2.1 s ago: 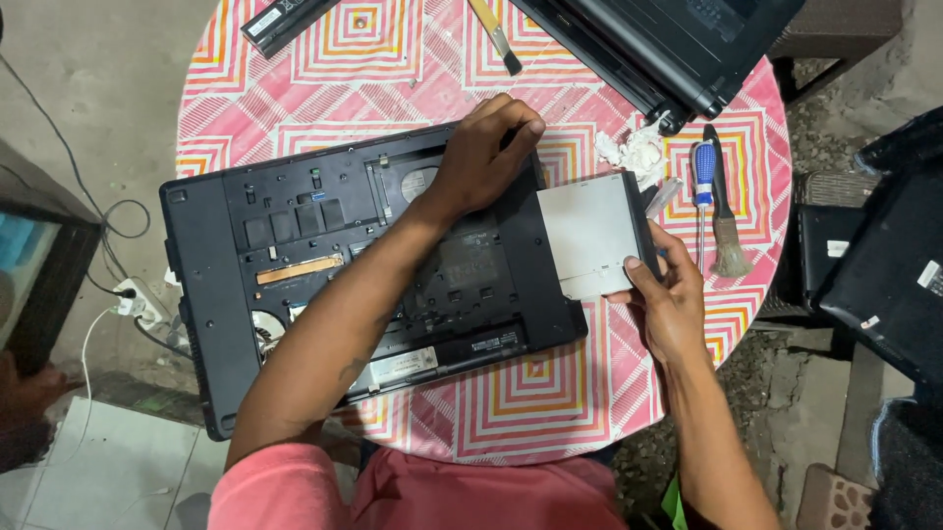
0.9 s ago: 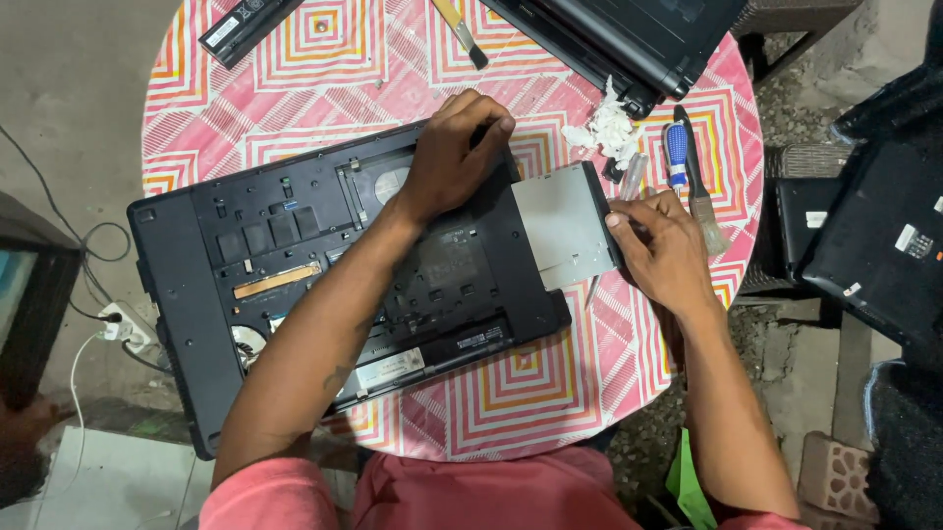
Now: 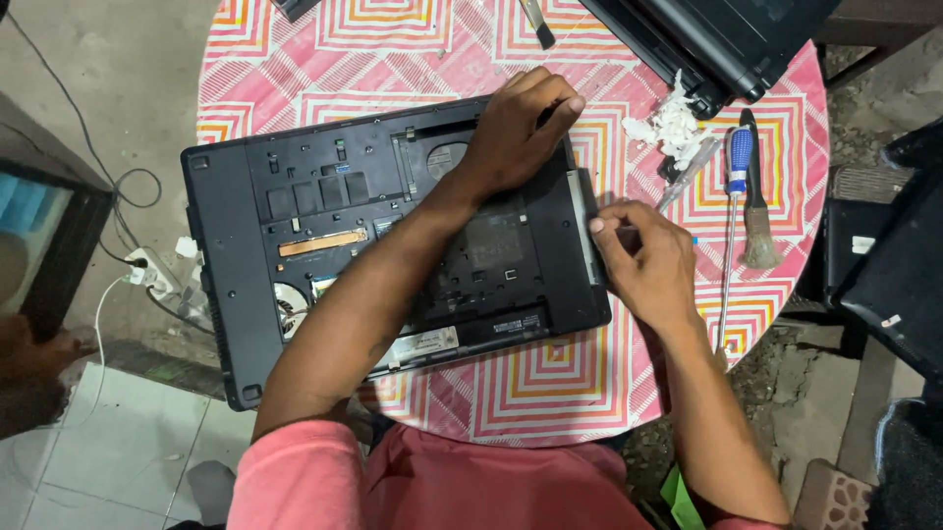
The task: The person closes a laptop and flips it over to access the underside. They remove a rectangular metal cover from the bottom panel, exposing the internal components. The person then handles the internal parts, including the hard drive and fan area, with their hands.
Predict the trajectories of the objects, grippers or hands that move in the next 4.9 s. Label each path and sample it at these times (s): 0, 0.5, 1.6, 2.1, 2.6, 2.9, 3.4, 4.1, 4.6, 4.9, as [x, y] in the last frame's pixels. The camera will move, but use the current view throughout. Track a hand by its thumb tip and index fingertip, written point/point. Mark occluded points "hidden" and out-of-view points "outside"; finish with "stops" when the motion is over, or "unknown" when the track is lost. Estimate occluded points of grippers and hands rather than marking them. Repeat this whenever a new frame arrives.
long black laptop battery: [296, 7] [296, 7] hidden hidden outside outside [449, 185] [451, 365] [488, 362] [492, 358]
right hand: [601, 220]/[607, 218] [619, 222]/[609, 221] [668, 216]/[667, 210] [653, 217]/[654, 212] [650, 221]/[650, 214] [659, 222]/[658, 216] [651, 234]/[655, 221] [636, 350]/[623, 345] [580, 409]/[597, 349] [591, 395]/[602, 347]

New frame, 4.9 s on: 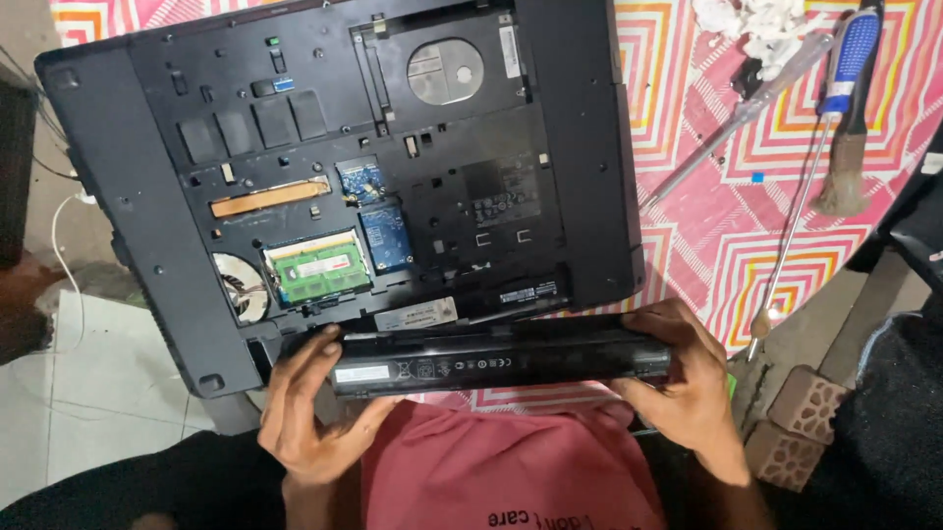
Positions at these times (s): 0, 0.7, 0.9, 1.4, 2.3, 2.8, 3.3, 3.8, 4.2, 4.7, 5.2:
long black laptop battery: [500, 358] [450, 356] [443, 352] [423, 440] [426, 385] [448, 363] [461, 331] [457, 307] [441, 307] [423, 296] [424, 297]
left hand: [398, 386]/[331, 350] [351, 394]/[286, 377] [340, 398]/[282, 374] [234, 471]/[255, 414] [428, 423]/[409, 351] [488, 387]/[479, 325] [273, 422]/[176, 341] [333, 368]/[249, 334] [325, 366]/[250, 331] [322, 363]/[248, 327] [332, 365]/[262, 329]
right hand: [611, 371]/[631, 320] [564, 358]/[580, 307] [554, 350]/[572, 299] [558, 450]/[547, 395] [534, 311]/[535, 300] [569, 333]/[572, 285] [608, 308]/[610, 264] [597, 295]/[598, 244] [579, 282]/[582, 216] [556, 293]/[595, 244] [565, 282]/[591, 231]

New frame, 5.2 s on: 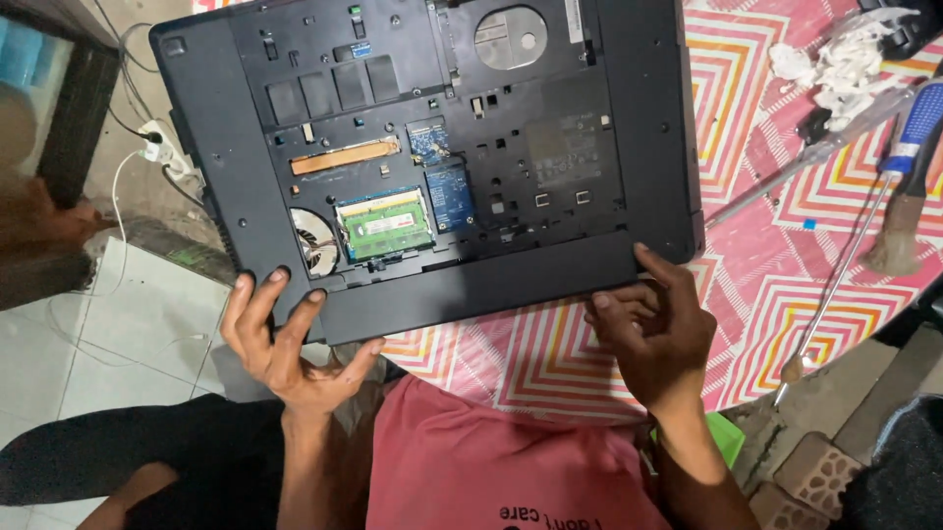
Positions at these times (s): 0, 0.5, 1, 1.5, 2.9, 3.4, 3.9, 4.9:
left hand: [382, 339]/[326, 296] [389, 338]/[319, 287] [395, 332]/[339, 272] [396, 324]/[344, 272] [394, 317]/[346, 283] [381, 324]/[305, 277] [375, 327]/[319, 276] [381, 331]/[322, 287]
right hand: [610, 297]/[642, 252] [618, 289]/[648, 242] [577, 297]/[597, 213] [577, 294]/[598, 212] [589, 279]/[604, 223] [600, 279]/[610, 210] [593, 294]/[605, 219] [610, 285]/[610, 225]

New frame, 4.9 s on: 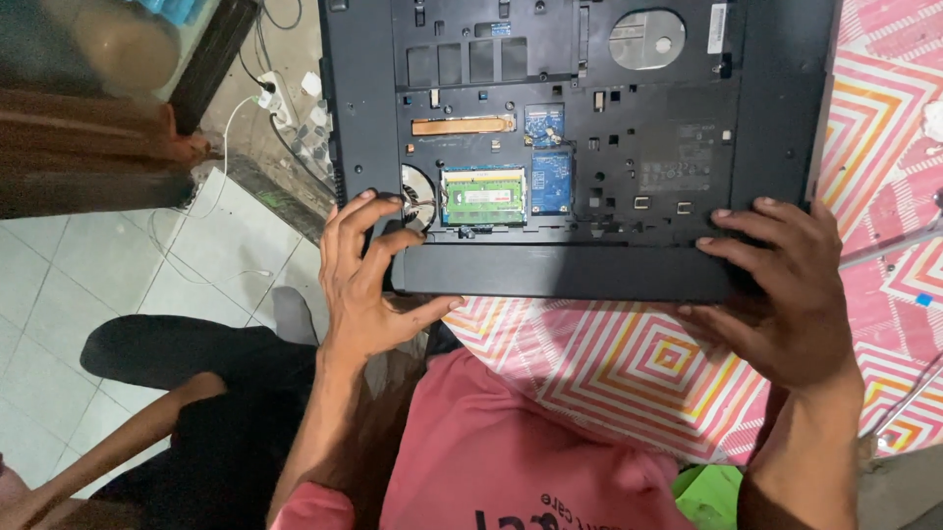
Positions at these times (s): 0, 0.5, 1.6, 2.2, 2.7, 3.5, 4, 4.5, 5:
left hand: [462, 294]/[420, 241] [462, 293]/[413, 235] [438, 265]/[418, 245] [442, 257]/[414, 246] [441, 259]/[430, 227] [502, 295]/[480, 243] [506, 299]/[482, 246] [473, 298]/[434, 229] [470, 293]/[432, 226]
right hand: [692, 306]/[708, 247] [693, 304]/[727, 239] [690, 304]/[725, 245] [691, 295]/[716, 255] [667, 318]/[715, 257] [652, 306]/[681, 254] [657, 305]/[689, 252] [651, 303]/[703, 227] [649, 291]/[696, 224]

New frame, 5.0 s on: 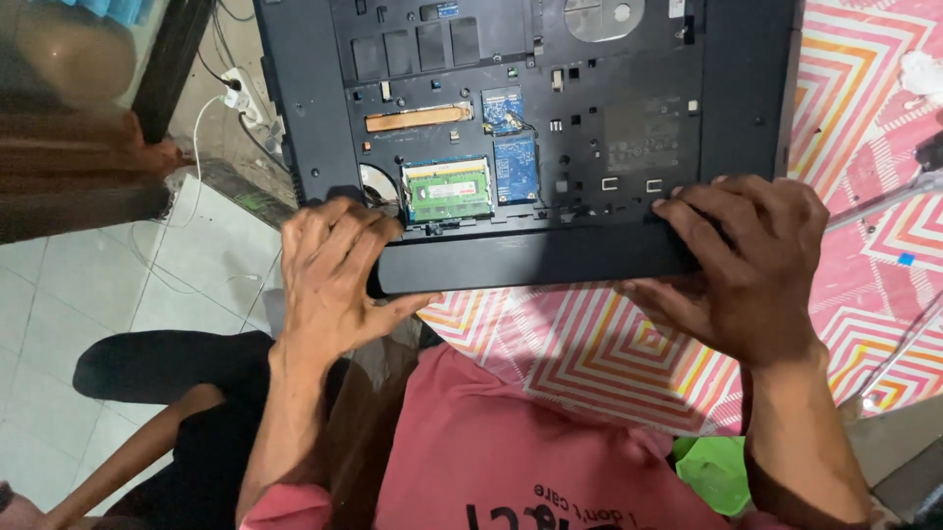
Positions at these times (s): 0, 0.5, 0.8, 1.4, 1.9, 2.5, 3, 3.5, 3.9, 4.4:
left hand: [437, 296]/[393, 230] [438, 301]/[396, 255] [438, 299]/[388, 268] [434, 300]/[393, 268] [435, 304]/[390, 248] [430, 303]/[390, 246] [430, 300]/[378, 255] [433, 293]/[382, 253] [432, 295]/[380, 261] [434, 299]/[378, 264]
right hand: [619, 281]/[664, 208] [635, 285]/[653, 239] [637, 285]/[653, 248] [634, 287]/[648, 259] [622, 291]/[648, 228] [620, 289]/[647, 236] [632, 293]/[658, 237] [632, 291]/[663, 233] [637, 301]/[685, 230] [661, 292]/[713, 213]

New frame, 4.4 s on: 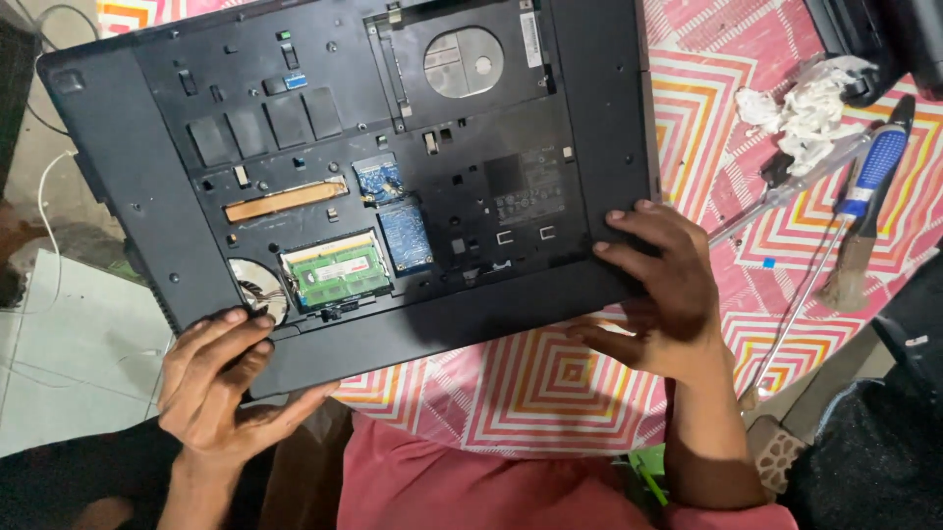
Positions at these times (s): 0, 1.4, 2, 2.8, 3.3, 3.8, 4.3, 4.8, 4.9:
left hand: [339, 382]/[265, 360] [322, 383]/[264, 335] [341, 381]/[301, 331] [330, 379]/[306, 333] [339, 380]/[292, 320] [335, 379]/[296, 328] [339, 372]/[303, 317] stops
right hand: [568, 334]/[601, 251] [579, 322]/[605, 251] [533, 330]/[550, 269] [531, 328]/[546, 274] [530, 337]/[546, 259] [524, 336]/[530, 276] [519, 336]/[531, 272] [522, 323]/[530, 261] [521, 327]/[526, 274]

